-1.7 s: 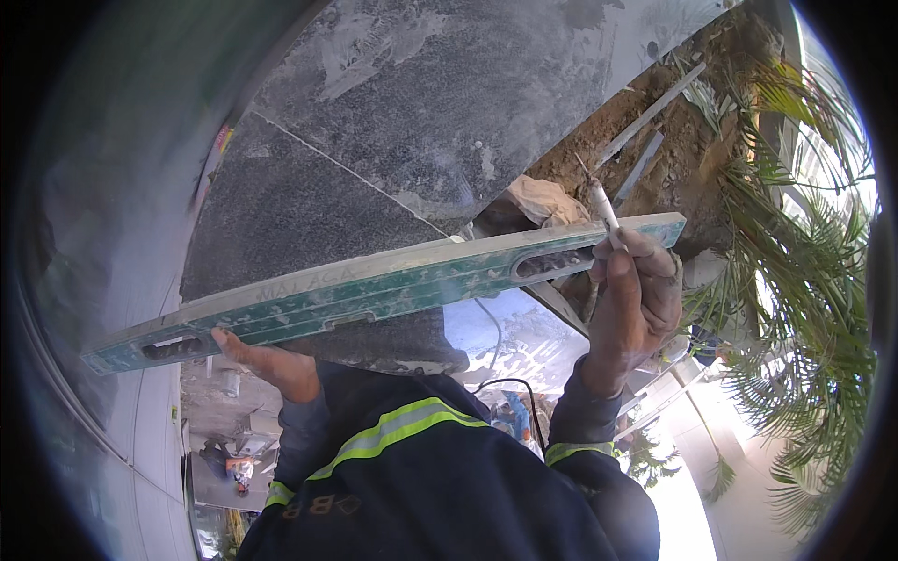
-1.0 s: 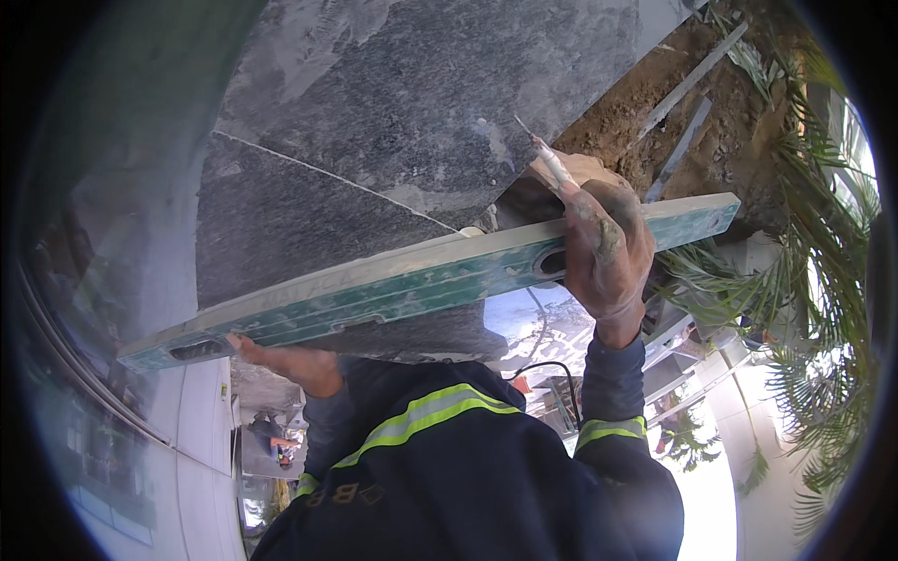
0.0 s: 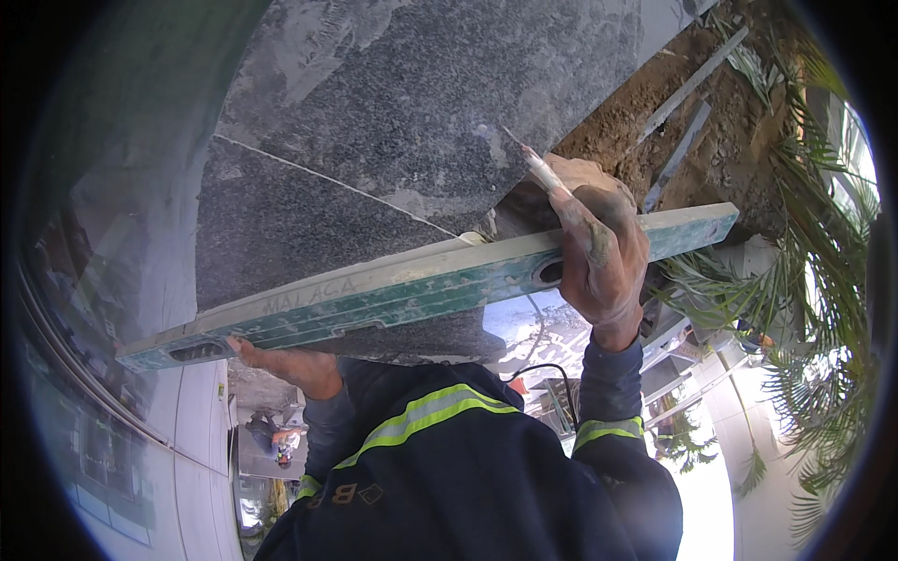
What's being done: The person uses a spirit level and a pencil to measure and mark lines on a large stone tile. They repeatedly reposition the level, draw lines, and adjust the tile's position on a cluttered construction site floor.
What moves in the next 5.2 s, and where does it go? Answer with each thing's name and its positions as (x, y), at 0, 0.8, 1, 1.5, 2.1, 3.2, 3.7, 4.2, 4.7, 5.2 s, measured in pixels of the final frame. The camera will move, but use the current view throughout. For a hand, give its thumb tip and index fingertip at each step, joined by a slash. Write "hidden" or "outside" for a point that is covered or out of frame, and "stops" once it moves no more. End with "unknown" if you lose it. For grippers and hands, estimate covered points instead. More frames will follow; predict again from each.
green spirit level: (376, 295) (365, 297) (366, 297) (360, 295) (357, 291) (362, 291) (361, 293) (369, 298) (370, 302) (325, 313)
white marking pencil: (539, 167) (544, 164) (542, 164) (547, 157) hidden (575, 135) (565, 145) (619, 145) (623, 137) (263, 300)
left hand: (236, 343)/(230, 315) (235, 339)/(229, 306) (234, 340)/(228, 306) (233, 341)/(228, 303) (234, 350)/(225, 294) (267, 305)/(250, 278) (261, 312)/(260, 286) (236, 326)/(237, 294) (251, 327)/(251, 297) (284, 301)/(276, 277)
right hand: (564, 230)/(555, 191) (564, 224)/(557, 190) (562, 224)/(556, 192) (579, 207)/(568, 186) (574, 201)/(573, 178) (584, 184)/(585, 162) (571, 200)/(576, 165) (618, 192)/(633, 172) (637, 188)/(649, 166) (324, 290)/(276, 298)

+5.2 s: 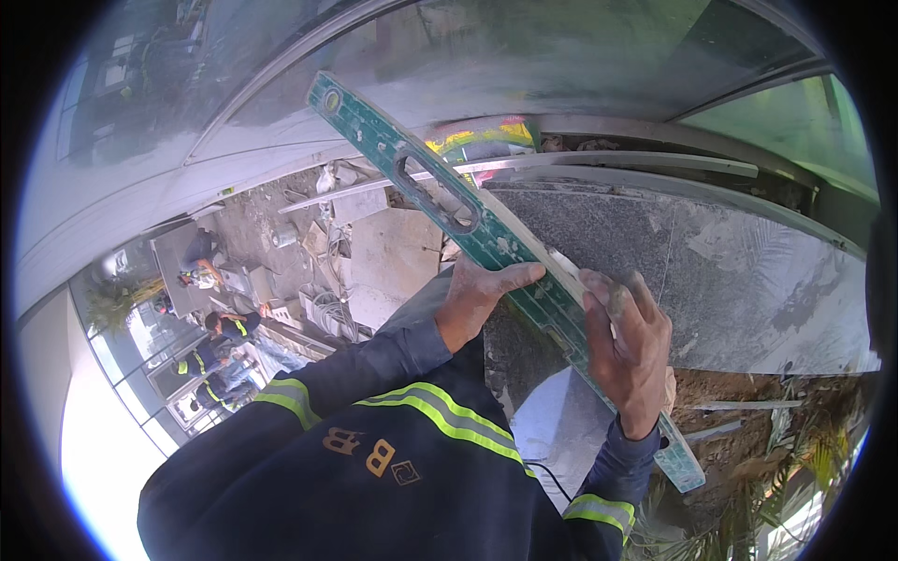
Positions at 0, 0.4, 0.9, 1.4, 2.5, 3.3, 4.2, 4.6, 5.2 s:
green spirit level: (564, 311) (558, 307) (555, 306) (556, 310) (557, 306) (537, 288) (534, 286) (537, 288) (573, 326)
white marking pencil: (564, 264) (541, 214) (535, 226) (554, 256) (587, 214) (541, 207) (544, 206) (542, 207) (699, 277)
left hand: (538, 271)/(531, 248) (553, 279)/(540, 243) (561, 296)/(526, 246) (561, 297)/(528, 248) (563, 299)/(522, 245) (556, 303)/(525, 239) (555, 306)/(524, 240) (558, 309)/(522, 243) (545, 284)/(534, 259)
right hand: (598, 308)/(594, 281) (576, 245)/(564, 217) (564, 264)/(547, 223) (586, 293)/(567, 258) (581, 261)/(583, 205) (522, 259)/(523, 223) (524, 262)/(523, 226) (535, 258)/(523, 222) (682, 305)/(696, 303)

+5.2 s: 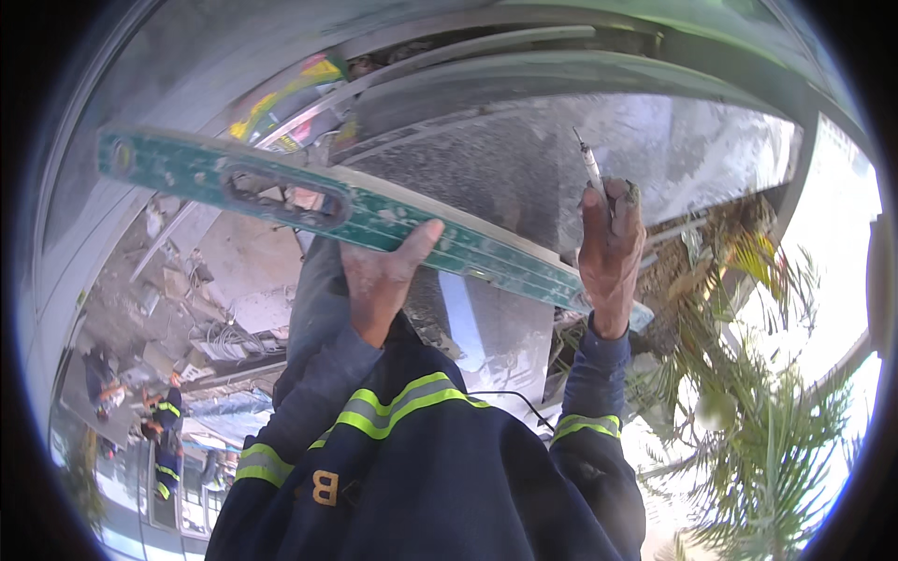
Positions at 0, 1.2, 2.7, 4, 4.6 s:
green spirit level: (480, 257) (464, 256) (468, 250) (432, 236) (466, 250)
white marking pencil: (592, 168) (595, 255) (603, 255) (389, 182) (493, 227)
left hand: (434, 229)/(409, 207) (351, 213)/(335, 193) (385, 216)/(356, 183) (448, 230)/(400, 185) (441, 228)/(414, 209)
right hand: (583, 200)/(596, 193) (582, 264)/(594, 264) (587, 272)/(596, 259) (422, 196)/(427, 183) (528, 258)/(517, 235)

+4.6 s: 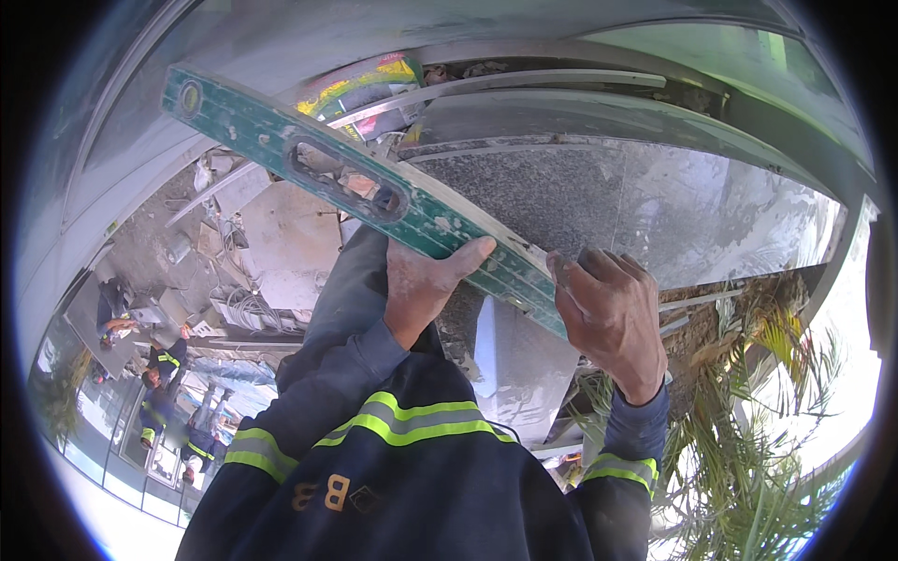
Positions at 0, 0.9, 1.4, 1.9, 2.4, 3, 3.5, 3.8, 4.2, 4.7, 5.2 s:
green spirit level: (508, 273) (482, 262) (499, 270) (525, 285) (526, 282) (525, 286) (518, 280) (520, 280) (462, 345) (559, 345) (604, 392)
white marking pencil: (539, 255) (468, 184) (490, 220) (614, 331) (505, 249) (590, 299) (690, 241) (714, 264) stops
left hand: (487, 246)/(464, 223) (486, 244)/(464, 206) (486, 243)/(464, 212) (463, 235)/(435, 203) (465, 233)/(439, 203) (470, 235)/(445, 210) (457, 230)/(428, 197) (456, 229)/(429, 192) (294, 280)/(313, 212) (327, 284)/(381, 249) (324, 203)/(330, 203)
right hand: (568, 292)/(561, 267) (496, 242)/(475, 186) (538, 271)/(515, 231) (647, 354)/(643, 342) (575, 300)/(563, 271) (623, 326)/(619, 303) (697, 290)/(701, 276) (623, 312)/(622, 311) (594, 370)/(584, 380) (541, 447)/(519, 447) (548, 416)/(522, 404)

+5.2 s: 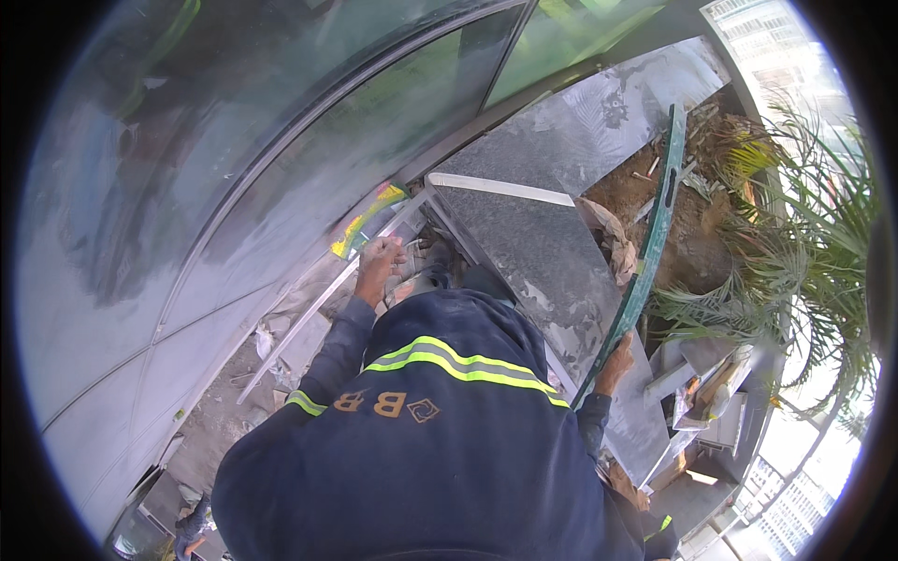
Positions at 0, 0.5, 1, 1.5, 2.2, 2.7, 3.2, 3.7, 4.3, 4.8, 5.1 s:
left hand: (395, 239)/(397, 245) (382, 233)/(382, 233) (476, 245)/(476, 232) (507, 296)/(532, 268) (500, 281)/(531, 261) (501, 267)/(531, 245) (498, 251)/(530, 228) (494, 254)/(527, 235) (474, 366)/(473, 346) (355, 351)/(355, 344) (363, 378)/(368, 372)
right hand: (630, 330)/(607, 342) (617, 311)/(604, 328) (637, 316)/(629, 328) (579, 325)/(600, 327) (557, 323)/(580, 325) (545, 325)/(561, 321) (519, 444)/(517, 439) (460, 471)/(457, 471) (586, 443)/(589, 441) (630, 398)/(631, 391) (647, 433)/(646, 432)

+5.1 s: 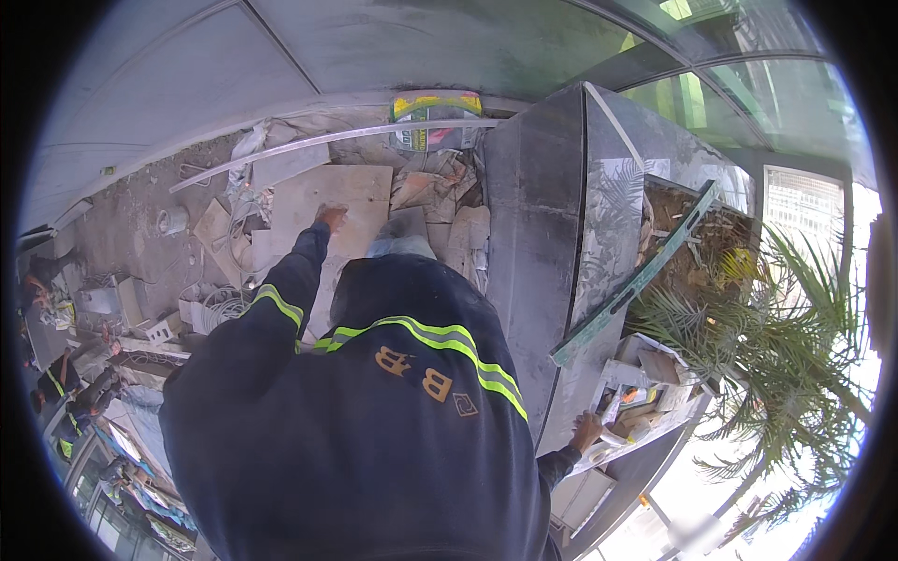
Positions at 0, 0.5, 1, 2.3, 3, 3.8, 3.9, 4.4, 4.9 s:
narrow grey stone strip: hidden hidden hidden (662, 248) (729, 307) (473, 192) (472, 195) (494, 212) (515, 224)
left hand: (344, 203)/(348, 204) (364, 293)/(358, 300) (339, 258)/(337, 260) (333, 220)/(326, 226) (381, 211)/(376, 206) (422, 225)/(402, 212) (425, 227)/(405, 218) (469, 247)/(458, 238) (485, 264)/(485, 243)
right hand: (587, 407)/(583, 408) (586, 335)/(585, 333) (613, 309)/(613, 309) (632, 247)/(629, 252) (721, 296)/(720, 306) (494, 200)/(490, 204) (495, 206)/(492, 209) (542, 223)/(537, 228) (562, 230)/(554, 234)

